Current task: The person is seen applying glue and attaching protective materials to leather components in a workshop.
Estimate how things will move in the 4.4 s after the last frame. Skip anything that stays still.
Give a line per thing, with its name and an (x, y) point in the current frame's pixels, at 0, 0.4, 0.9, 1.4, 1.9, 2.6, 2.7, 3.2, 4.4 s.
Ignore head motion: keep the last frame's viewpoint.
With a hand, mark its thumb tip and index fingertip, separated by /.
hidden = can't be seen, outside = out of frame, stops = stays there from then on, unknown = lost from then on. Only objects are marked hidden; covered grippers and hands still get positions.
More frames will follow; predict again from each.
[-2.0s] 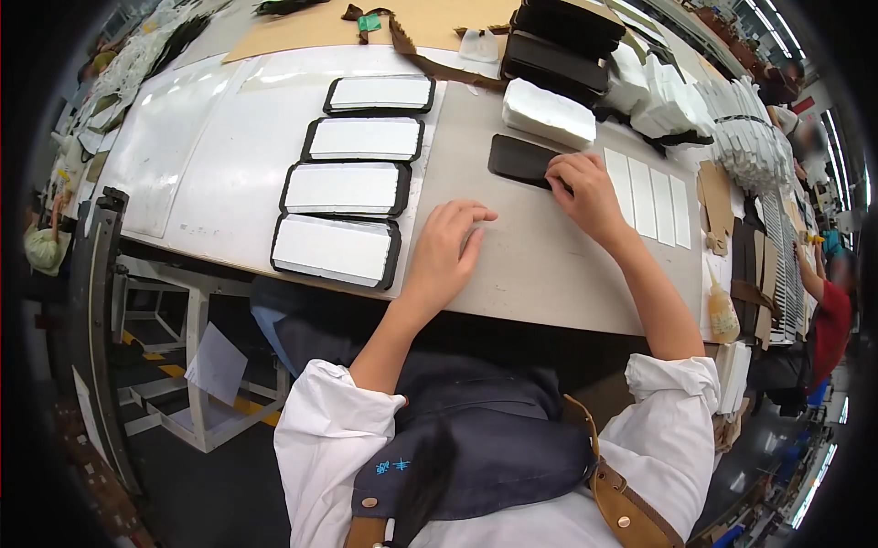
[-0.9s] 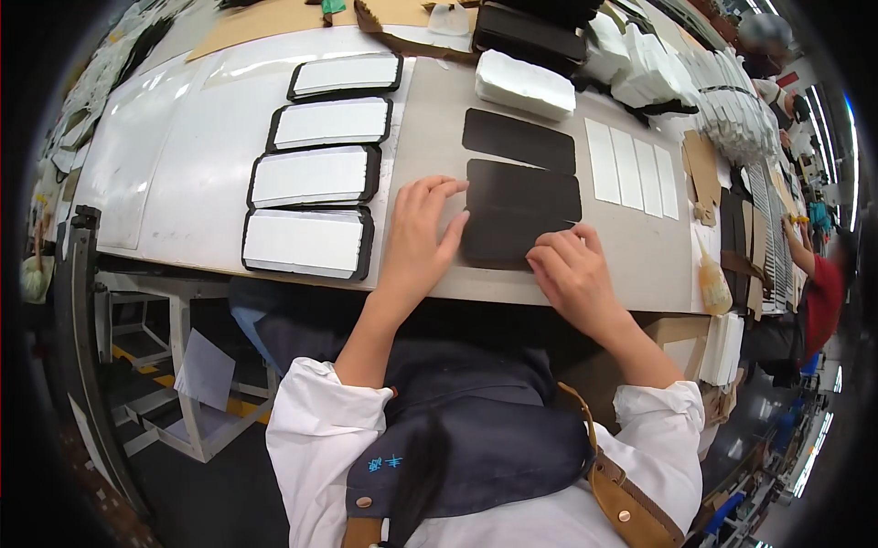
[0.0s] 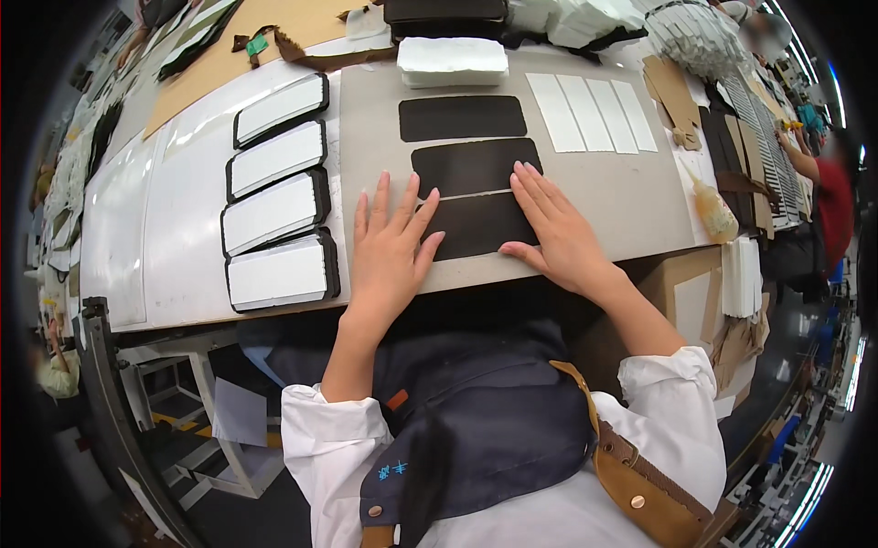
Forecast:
glue squeeze bottle: (713, 211) (713, 211) (711, 208) (722, 220) (657, 160) (609, 159) (609, 159) (608, 162) (486, 136)
left hand: (436, 236)/(436, 194) (436, 234)/(423, 181) (519, 230)/(499, 168) (533, 229)/(508, 163) (512, 207)/(478, 153) (429, 208)/(410, 179) (427, 208)/(410, 179) (426, 208)/(411, 180) (397, 207)/(402, 184)
right hand: (503, 248)/(518, 177) (473, 270)/(477, 186) (688, 209)/(713, 191) (733, 221)/(728, 220) (682, 172)/(692, 149) (623, 162)/(645, 142) (621, 163)/(645, 144) (619, 167)/(646, 148) (516, 140)/(541, 93)

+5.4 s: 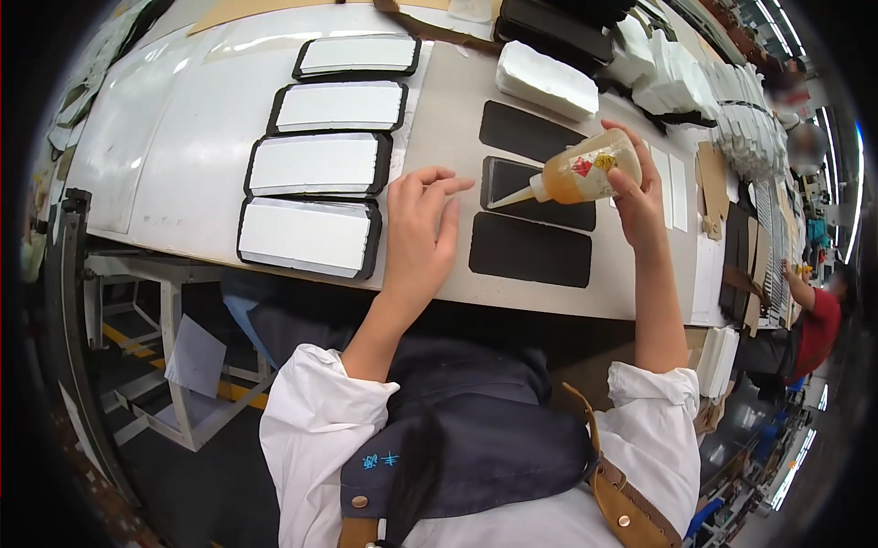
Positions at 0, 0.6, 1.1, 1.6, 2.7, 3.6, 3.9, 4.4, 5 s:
glue squeeze bottle: (586, 169) (668, 182) (665, 189) (675, 240) (611, 277) (660, 298) (648, 294) (609, 281) (602, 222)
right hand: (611, 170)/(607, 124) (702, 181)/(692, 161) (692, 183)/(689, 161) (708, 243)/(692, 221) (613, 289)/(659, 274) (680, 310)/(691, 293) (664, 307)/(682, 290) (621, 298)/(654, 267) (636, 234)/(634, 185)

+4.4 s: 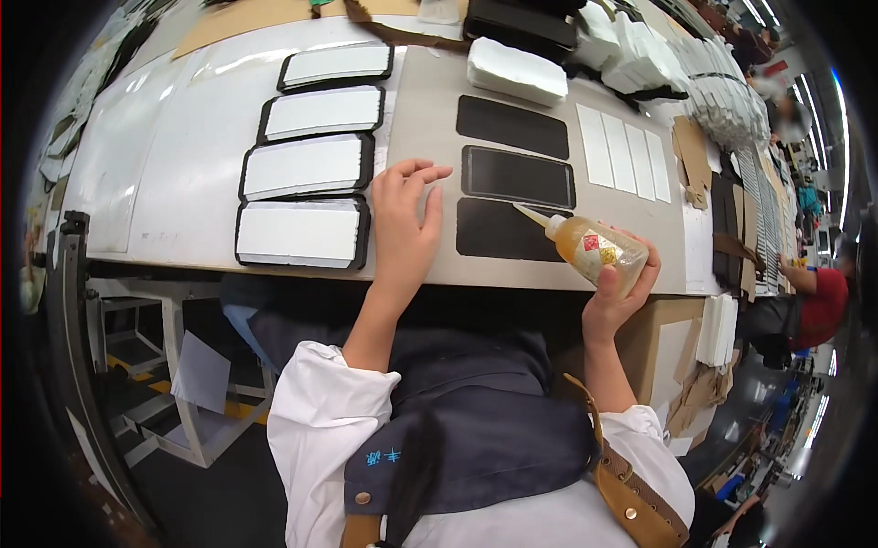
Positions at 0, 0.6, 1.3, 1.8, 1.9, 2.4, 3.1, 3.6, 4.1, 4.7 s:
glue squeeze bottle: (595, 252) (583, 195) (567, 191) (646, 193) (661, 200) (644, 203) (648, 262) (621, 306) (589, 309) (598, 262)
right hand: (608, 266)/(638, 235) (613, 199)/(608, 158) (588, 188)/(581, 143) (683, 196)/(656, 161) (693, 199)/(677, 167) (668, 203)/(667, 170) (686, 264)/(669, 244) (651, 321)/(668, 300) (596, 331)/(641, 298) (652, 289)/(630, 256)

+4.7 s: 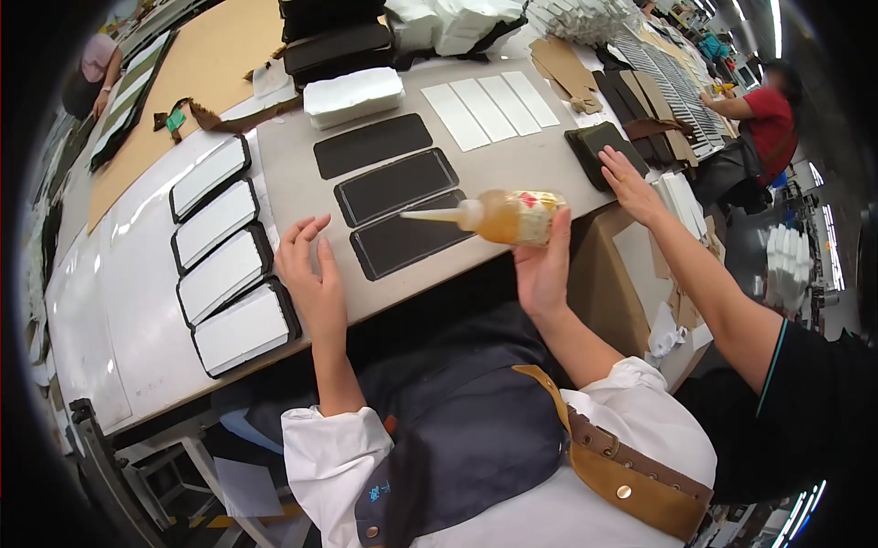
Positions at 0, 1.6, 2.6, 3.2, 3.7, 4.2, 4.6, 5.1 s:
glue squeeze bottle: (516, 216) (566, 184) stops
thin white lining sheet: hidden (348, 91) (335, 99) (345, 82) (326, 101) (386, 27) (342, 146) (392, 184)
left hand: (321, 242)/(324, 221) (332, 242)/(331, 223) (316, 247)/(317, 228) (315, 250)/(316, 231) (308, 251)/(309, 231) (319, 247)/(318, 228) (309, 178)/(355, 153) (354, 185)/(374, 172)
right hand: (568, 213)/(534, 195) (359, 92)/(360, 85) (334, 105)/(342, 98) (338, 73)/(342, 82) (333, 79)/(336, 85) outside (365, 145)/(368, 136) (443, 174)/(413, 174)

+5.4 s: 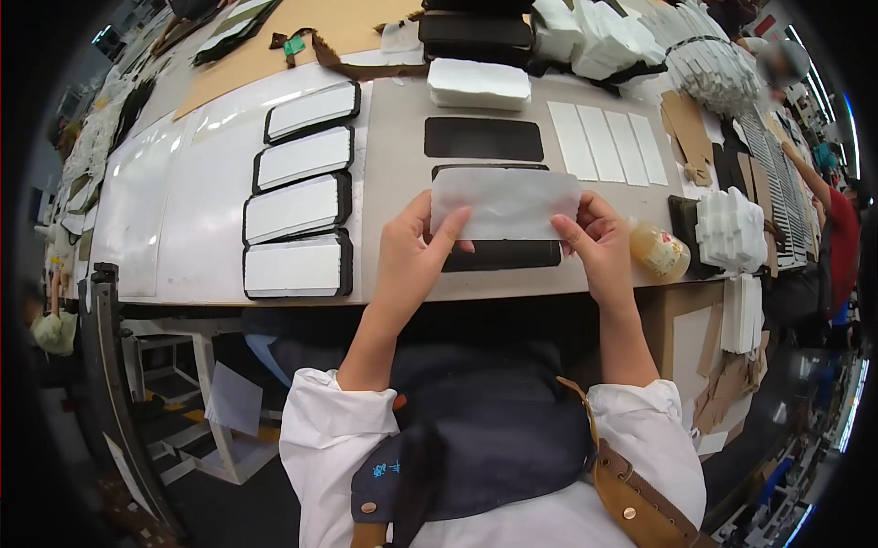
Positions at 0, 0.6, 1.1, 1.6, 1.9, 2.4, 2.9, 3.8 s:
thin white lining sheet: (505, 204) (499, 241) (500, 242) (498, 243) (498, 242) (505, 243) (499, 243) (496, 242)
left hand: (465, 209)/(467, 205) (456, 253)/(432, 254) (457, 253)/(434, 253) (450, 245)/(432, 240) (445, 242)/(432, 241) (463, 244)/(456, 213) (487, 271)/(436, 205) (438, 212)/(419, 185)
right hand: (553, 216)/(554, 209) (539, 254)/(563, 254) (540, 255)/(560, 253) (549, 245)/(565, 246) (550, 243)/(565, 246) (551, 246)/(559, 218) (536, 281)/(568, 210) (482, 67)/(483, 74)

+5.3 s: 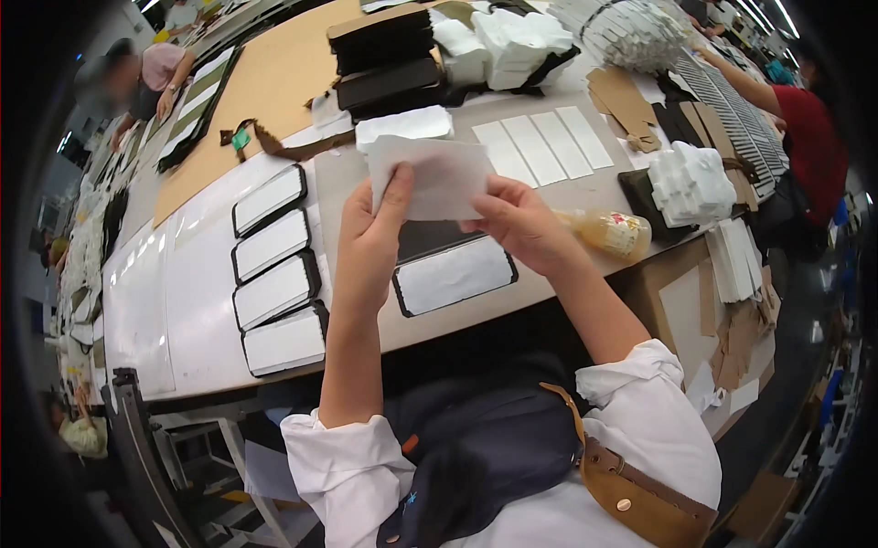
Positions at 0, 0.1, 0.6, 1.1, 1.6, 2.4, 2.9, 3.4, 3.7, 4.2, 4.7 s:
thin white lining sheet: (431, 178) (433, 175) (441, 213) (444, 222) (446, 223) (444, 225) (444, 225) (448, 226) (441, 225) stops
white card strip: (505, 152) (505, 152) (505, 152) (505, 152) (505, 152) (505, 152) (505, 152) (505, 152) (506, 155) (504, 142) (502, 129)
left hand: (401, 162)/(427, 166) (393, 171)/(413, 169) (406, 224)/(398, 238) (411, 236)/(391, 247) (412, 239)/(395, 250) (403, 234)/(393, 242) (414, 230)/(398, 200) (469, 258)/(418, 215) (530, 252)/(485, 202) (477, 252)/(415, 214) (529, 232)/(478, 185)
right hand: (479, 191)/(466, 181) (483, 190)/(479, 190) (482, 208)/(493, 208) (482, 225)/(502, 214) (484, 225)/(501, 213) (490, 212)/(502, 210) (491, 216)/(482, 181) (513, 233)/(510, 178) (543, 184)/(529, 163) (543, 161)/(533, 153) (561, 134)/(571, 127)

